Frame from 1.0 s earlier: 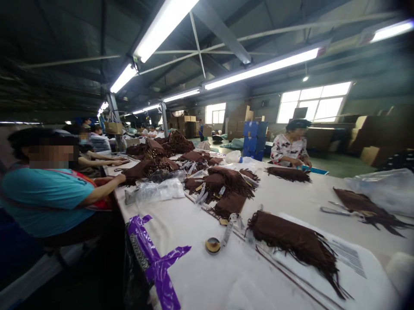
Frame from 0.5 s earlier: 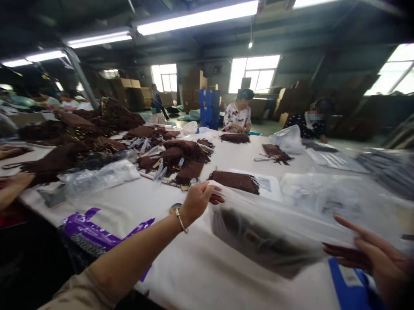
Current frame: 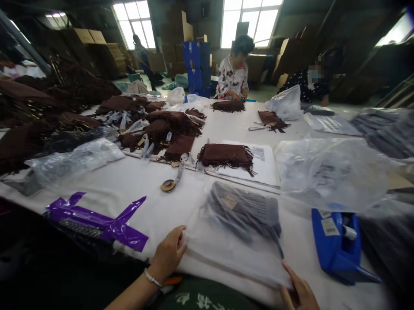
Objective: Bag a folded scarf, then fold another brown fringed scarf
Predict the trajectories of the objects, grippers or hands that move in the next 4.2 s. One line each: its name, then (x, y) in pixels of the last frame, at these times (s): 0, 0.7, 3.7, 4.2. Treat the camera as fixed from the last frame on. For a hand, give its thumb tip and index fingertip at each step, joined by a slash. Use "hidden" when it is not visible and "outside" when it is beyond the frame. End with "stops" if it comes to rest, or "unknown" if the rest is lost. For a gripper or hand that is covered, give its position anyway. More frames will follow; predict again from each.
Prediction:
left hand: (185, 238)/(188, 230) (187, 250)/(204, 244) (181, 289)/(180, 279) (174, 304)/(178, 297)

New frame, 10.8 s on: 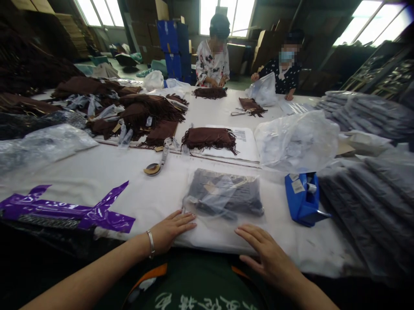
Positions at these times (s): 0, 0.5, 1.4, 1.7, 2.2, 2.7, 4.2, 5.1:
clear plastic bag with folded scarf: (224, 203) (221, 202) (222, 207) (224, 202) (216, 213) (217, 209) (218, 213) (219, 214)
left hand: (174, 239)/(196, 228) (230, 212)/(242, 209) (172, 230)/(187, 215) (177, 206)/(180, 213) (183, 198)/(182, 190) (215, 206)/(211, 203) (212, 203)/(208, 204) (212, 205)/(208, 204)
right hand: (248, 258)/(239, 236) (259, 251)/(251, 241) (270, 259)/(255, 227) (263, 235)/(257, 224) (252, 222)/(254, 233) (253, 214)/(259, 229) (315, 223)/(334, 217) (235, 201)/(234, 182)

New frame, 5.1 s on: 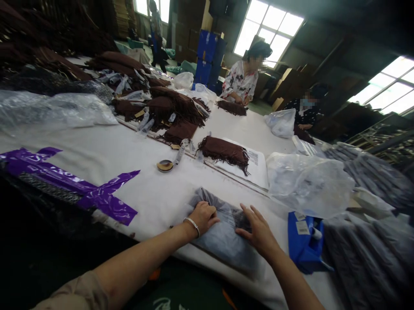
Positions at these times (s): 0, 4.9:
brown fringed scarf with tag: (180, 132) (212, 127)
left hand: (220, 221)/(215, 219) (195, 118)/(201, 115)
right hand: (243, 224)/(247, 204) (216, 202)/(212, 195)

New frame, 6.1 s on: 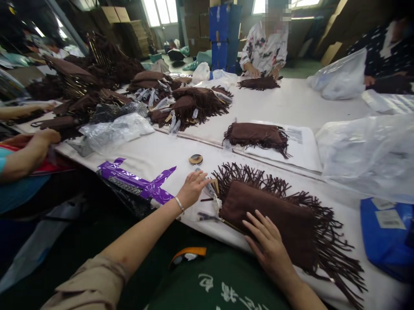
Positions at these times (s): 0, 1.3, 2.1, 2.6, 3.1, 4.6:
brown fringed scarf with tag: (272, 224) (273, 216) stops
left hand: (202, 188)/(211, 182) (243, 224)/(244, 236) (222, 192)/(234, 197) (221, 181)/(227, 179) (258, 222)/(265, 199) (256, 215)/(267, 211)
right hand: (250, 238)/(244, 223) (235, 214)/(228, 204) (249, 224)/(234, 205) (249, 230)/(232, 210) (263, 249)/(256, 230) (279, 224)/(286, 203)

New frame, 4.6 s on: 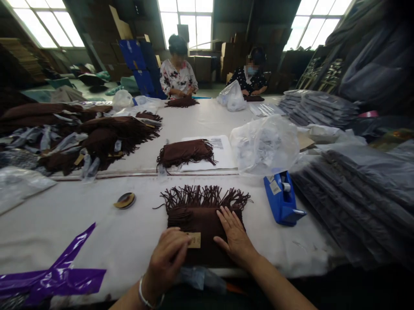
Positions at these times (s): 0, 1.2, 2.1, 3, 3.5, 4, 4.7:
brown fringed scarf with tag: (204, 234) (205, 221) (210, 241) (204, 238) (188, 215) (193, 241) (202, 224)
left hand: (186, 247)/(193, 238) (199, 196)/(205, 196) (169, 202)/(175, 200) (173, 202)/(173, 203) (193, 232)/(191, 232) (159, 224)/(166, 218) (151, 190)/(150, 182)
right hand: (216, 237)/(216, 214) (213, 202)/(207, 199) (238, 202)/(234, 199) (222, 241)/(221, 223) unknown

